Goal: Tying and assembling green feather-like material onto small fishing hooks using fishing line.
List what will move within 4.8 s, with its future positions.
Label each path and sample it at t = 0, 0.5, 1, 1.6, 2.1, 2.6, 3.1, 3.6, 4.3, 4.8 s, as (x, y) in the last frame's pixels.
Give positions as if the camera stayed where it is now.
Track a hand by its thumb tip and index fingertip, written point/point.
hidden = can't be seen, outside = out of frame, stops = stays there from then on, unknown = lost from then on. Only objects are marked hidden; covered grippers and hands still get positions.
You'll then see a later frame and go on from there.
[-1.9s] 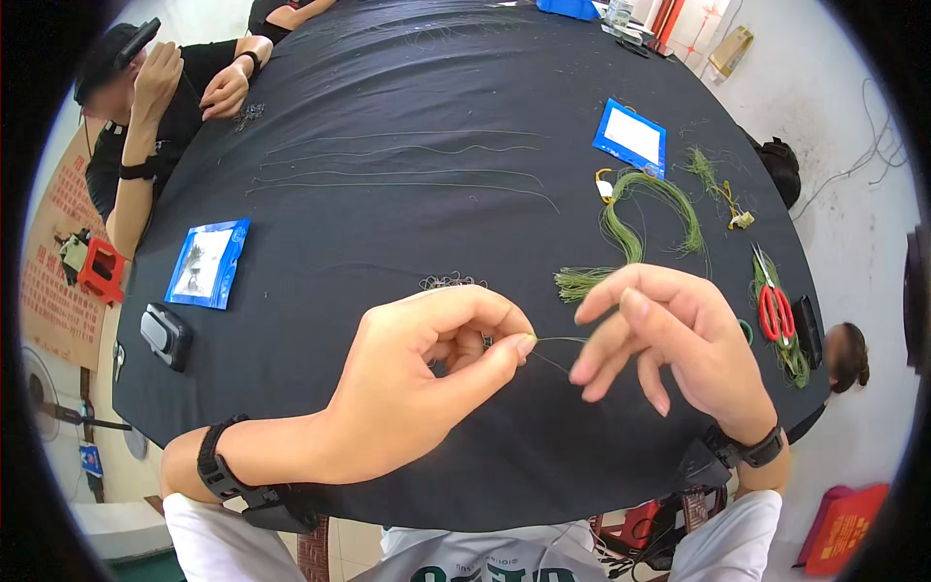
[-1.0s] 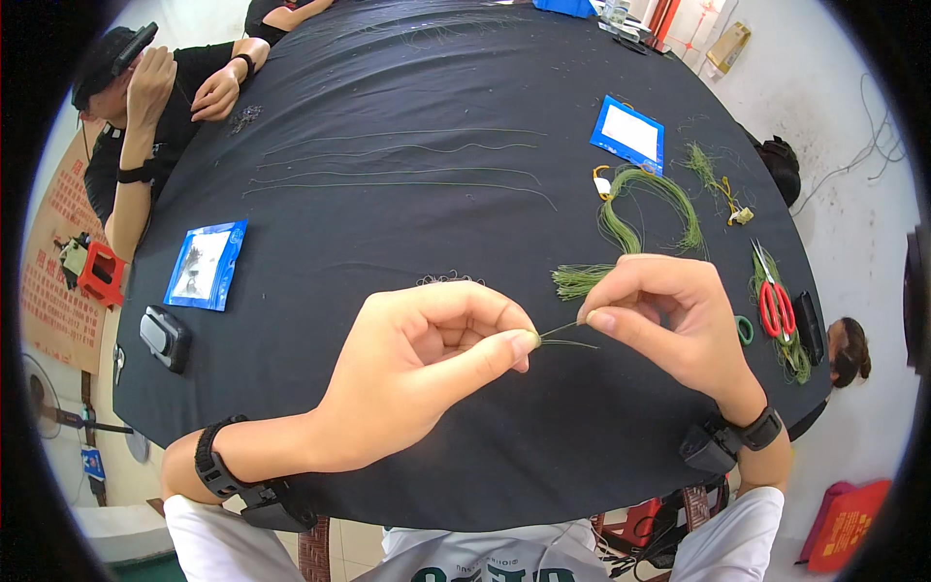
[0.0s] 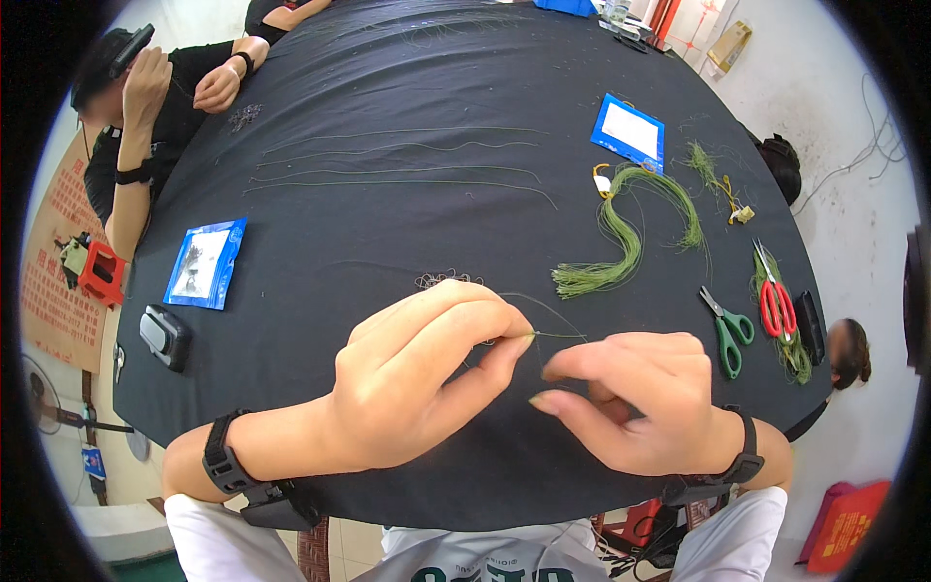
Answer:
green fishing line strand: (556, 314) (582, 334) (566, 339) (563, 318) (570, 306) (554, 308) (554, 320) (579, 312) (559, 310) (557, 318)
small metal fishing hook: (535, 335) hidden hidden (528, 319) (552, 372) (558, 391) (550, 378) (555, 385) (561, 394) (551, 381)
left hand: (501, 333)/(512, 323) (529, 363)/(533, 350) (521, 342)/(528, 336) (487, 331)/(492, 312) (516, 373)/(531, 362) (523, 390)/(542, 372) (519, 382)/(530, 366) (513, 365)/(524, 351) (526, 396)/(545, 381) (513, 384)/(527, 365)
right hand: (546, 400)/(563, 373) (594, 382)/(566, 339) (570, 371)/(578, 340) (551, 391)/(559, 373) (593, 352)/(588, 341) (583, 348)/(585, 323) (554, 382)/(546, 361) (580, 421)/(560, 390) unknown

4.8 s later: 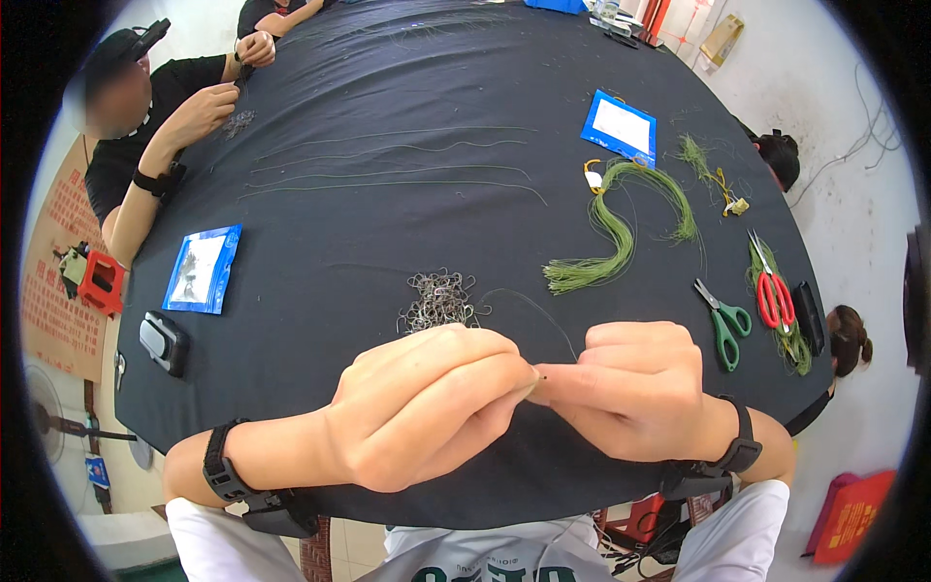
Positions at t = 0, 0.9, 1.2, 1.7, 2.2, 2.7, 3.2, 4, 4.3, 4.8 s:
green fishing line strand: (547, 314) (556, 307) (550, 318) (578, 312) (549, 319) (585, 308) (550, 318) (583, 305) (549, 313) (585, 309)
small metal fishing hook: (541, 377) (557, 389) (551, 390) (545, 396) (551, 396) (547, 386) (552, 399) (552, 396) stops
left hand: (504, 381)/(516, 361) (517, 393)/(532, 383) (511, 389)/(527, 381) (501, 391)/(522, 383) (512, 387)/(525, 385) (504, 379)/(526, 373) (521, 392)/(531, 389) (510, 397)/(530, 390) (512, 387)/(531, 383) (505, 389)/(527, 382)
right hand: (549, 395)/(542, 377) (584, 349)/(569, 337) (555, 377)/(549, 361) (580, 412)/(571, 389) (551, 389)/(548, 372) (601, 430)/(572, 390) (554, 386)/(552, 372) (572, 372)/(573, 349) (551, 384)/(546, 371) (587, 410)/(572, 378)

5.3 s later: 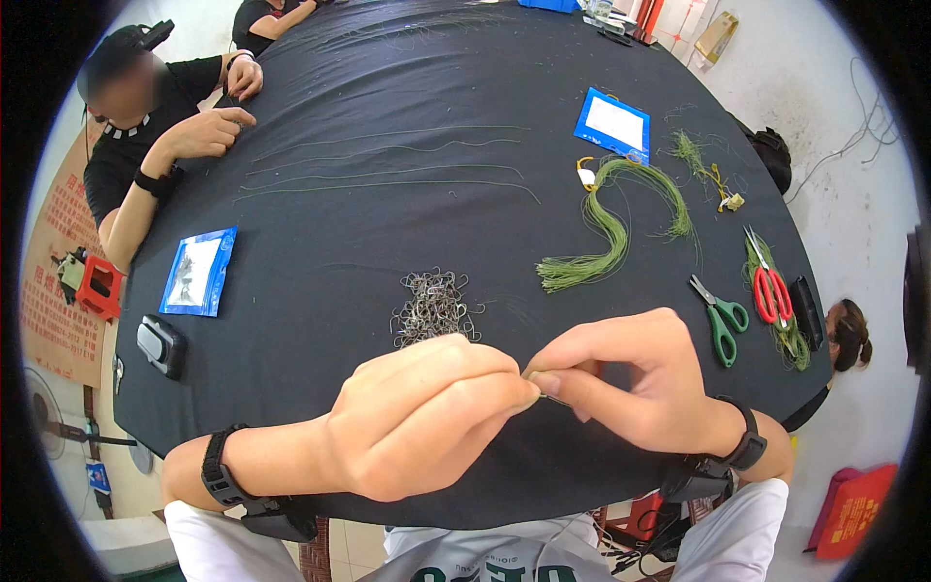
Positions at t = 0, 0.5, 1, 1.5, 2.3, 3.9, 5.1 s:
green fishing line strand: (556, 399) (560, 369) (519, 300) (529, 346) (511, 329) (617, 246) (595, 283)
small metal fishing hook: hidden hidden hidden (537, 345) hidden (509, 358) hidden
left hand: (505, 385)/(519, 381) (505, 351)/(514, 348) (497, 359)/(515, 356) (507, 358)/(521, 336) (523, 391)/(526, 355) (509, 343)/(507, 347) (498, 342)/(501, 328)
right hand: (543, 384)/(531, 368) (528, 348)/(509, 351) (549, 361)/(536, 358) (572, 343)/(545, 347) (547, 371)/(530, 372) (744, 141)/(722, 128) (536, 364)/(517, 319)

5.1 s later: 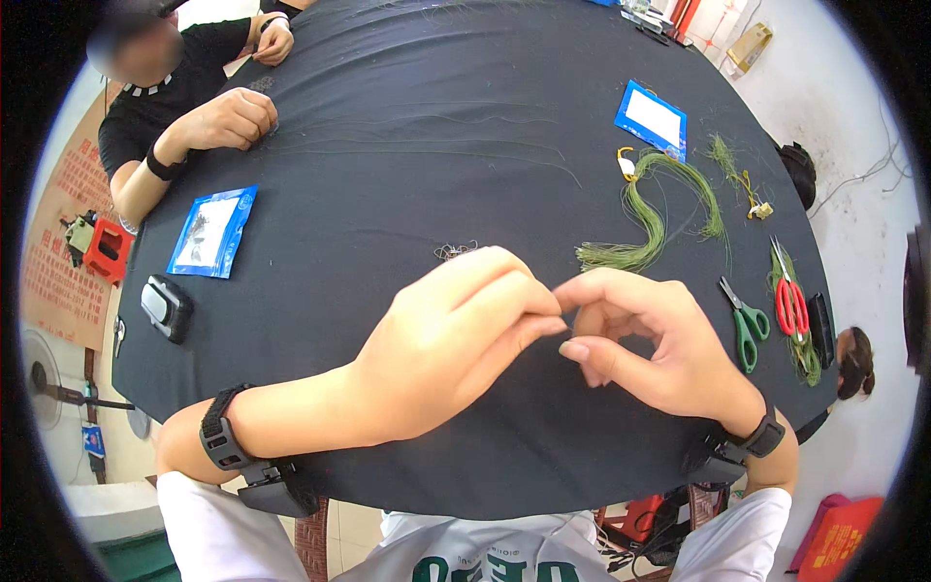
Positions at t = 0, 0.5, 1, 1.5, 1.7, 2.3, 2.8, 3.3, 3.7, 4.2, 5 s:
small metal fishing hook: hidden (569, 336) (570, 348) (564, 358) (566, 361) (566, 365) (567, 365) (565, 358) (570, 354) (568, 352) hidden
left hand: (535, 323)/(542, 309) (540, 337)/(559, 319) (535, 337)/(551, 330) (532, 348)/(551, 344) (535, 357)/(548, 349) (542, 368)/(535, 358) (534, 368)/(536, 355) (542, 357)/(549, 338) (539, 346)/(556, 337) (532, 344)/(547, 336) (539, 367)/(565, 357)
right hand: (573, 349)/(557, 301) (590, 342)/(580, 346) (582, 355)/(569, 356) (576, 365)/(564, 363) (577, 368)/(562, 368) (585, 367)/(561, 373) (587, 367)/(569, 376) (590, 366)/(575, 363) (591, 359)/(574, 358) (583, 362)/(575, 356) (584, 374)/(566, 378)

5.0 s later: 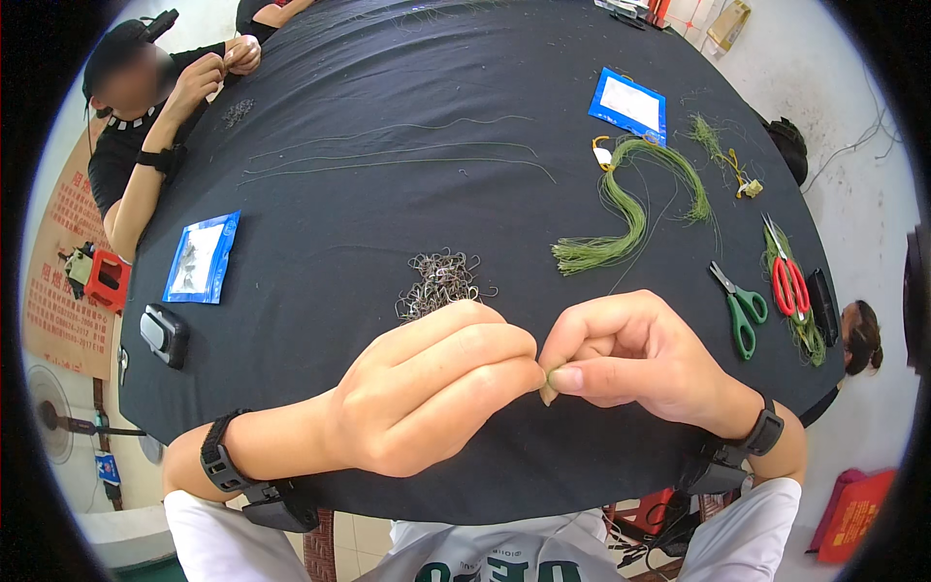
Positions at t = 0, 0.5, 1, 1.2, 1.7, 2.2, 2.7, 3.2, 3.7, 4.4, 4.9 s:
green fishing line strand: (631, 265) (629, 268) (630, 268) (569, 301) (396, 103) (384, 114) (393, 116) (403, 106) stops
small metal fishing hook: hidden hidden hidden (532, 295) (276, 124) (270, 143) hidden hidden hidden hidden hidden
left hand: (514, 372)/(534, 362) (503, 380)/(529, 369) (514, 361)/(536, 352) (483, 297)/(495, 288) (267, 126)/(272, 125) (263, 144)/(264, 142) (256, 148)/(253, 152) (262, 150)/(253, 150) (328, 195)/(328, 178) (369, 234)/(373, 209) (370, 243)/(376, 218)
right hand: (560, 377)/(543, 382) (566, 377)/(544, 396) (570, 370)/(550, 386) (567, 320)/(553, 335) (543, 109)/(549, 123) (526, 104)/(530, 111) (582, 70)/(581, 75) (659, 141)/(657, 150) (705, 168)/(701, 167) (704, 174)/(701, 162) (712, 168)/(713, 165)

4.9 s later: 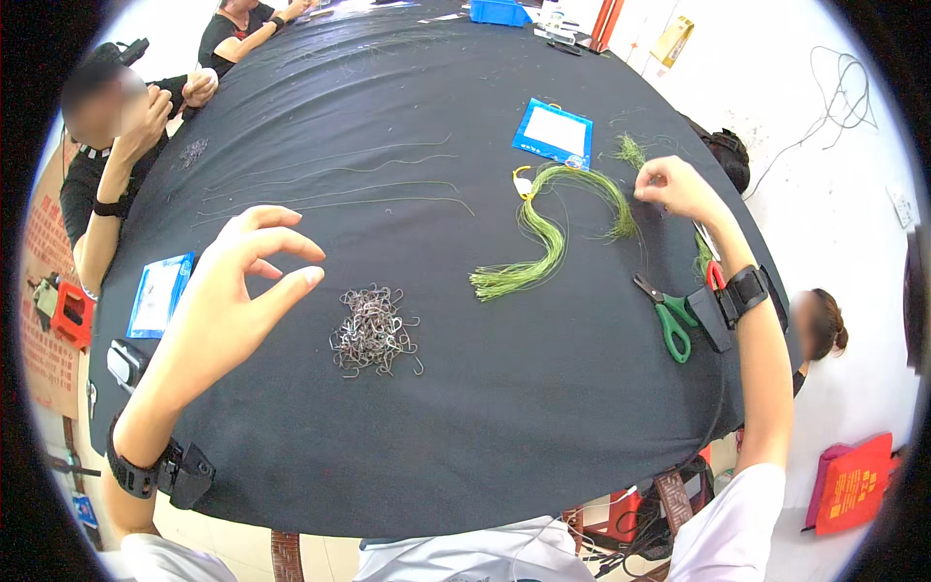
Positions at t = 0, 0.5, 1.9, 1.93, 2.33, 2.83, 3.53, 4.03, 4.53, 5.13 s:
bundle of green lines: (534, 189) (556, 193) (554, 196) (555, 196) (547, 229) (554, 212) (574, 206) (591, 205) (518, 227) (518, 227)
green fishing line strand: hidden hidden hidden hidden (515, 299) (509, 296) (526, 306) (550, 365) (521, 369) (452, 324)
left hand: (305, 281)/(310, 257) (344, 299)/(352, 278) (462, 292)/(467, 283) (461, 296)/(466, 288) (456, 347)/(458, 354) (456, 371)/(458, 376) (460, 415)/(463, 419) outside (422, 341)/(421, 345) (393, 334)/(396, 322)
right hand: (642, 184)/(643, 181) (670, 140)/(668, 138) (517, 294)/(514, 274) (518, 295)/(514, 274) (576, 254)/(527, 212) (576, 219)/(561, 201) (590, 202)/(588, 193) (611, 195)/(610, 187) (526, 249)/(507, 209) (476, 329)/(473, 335)

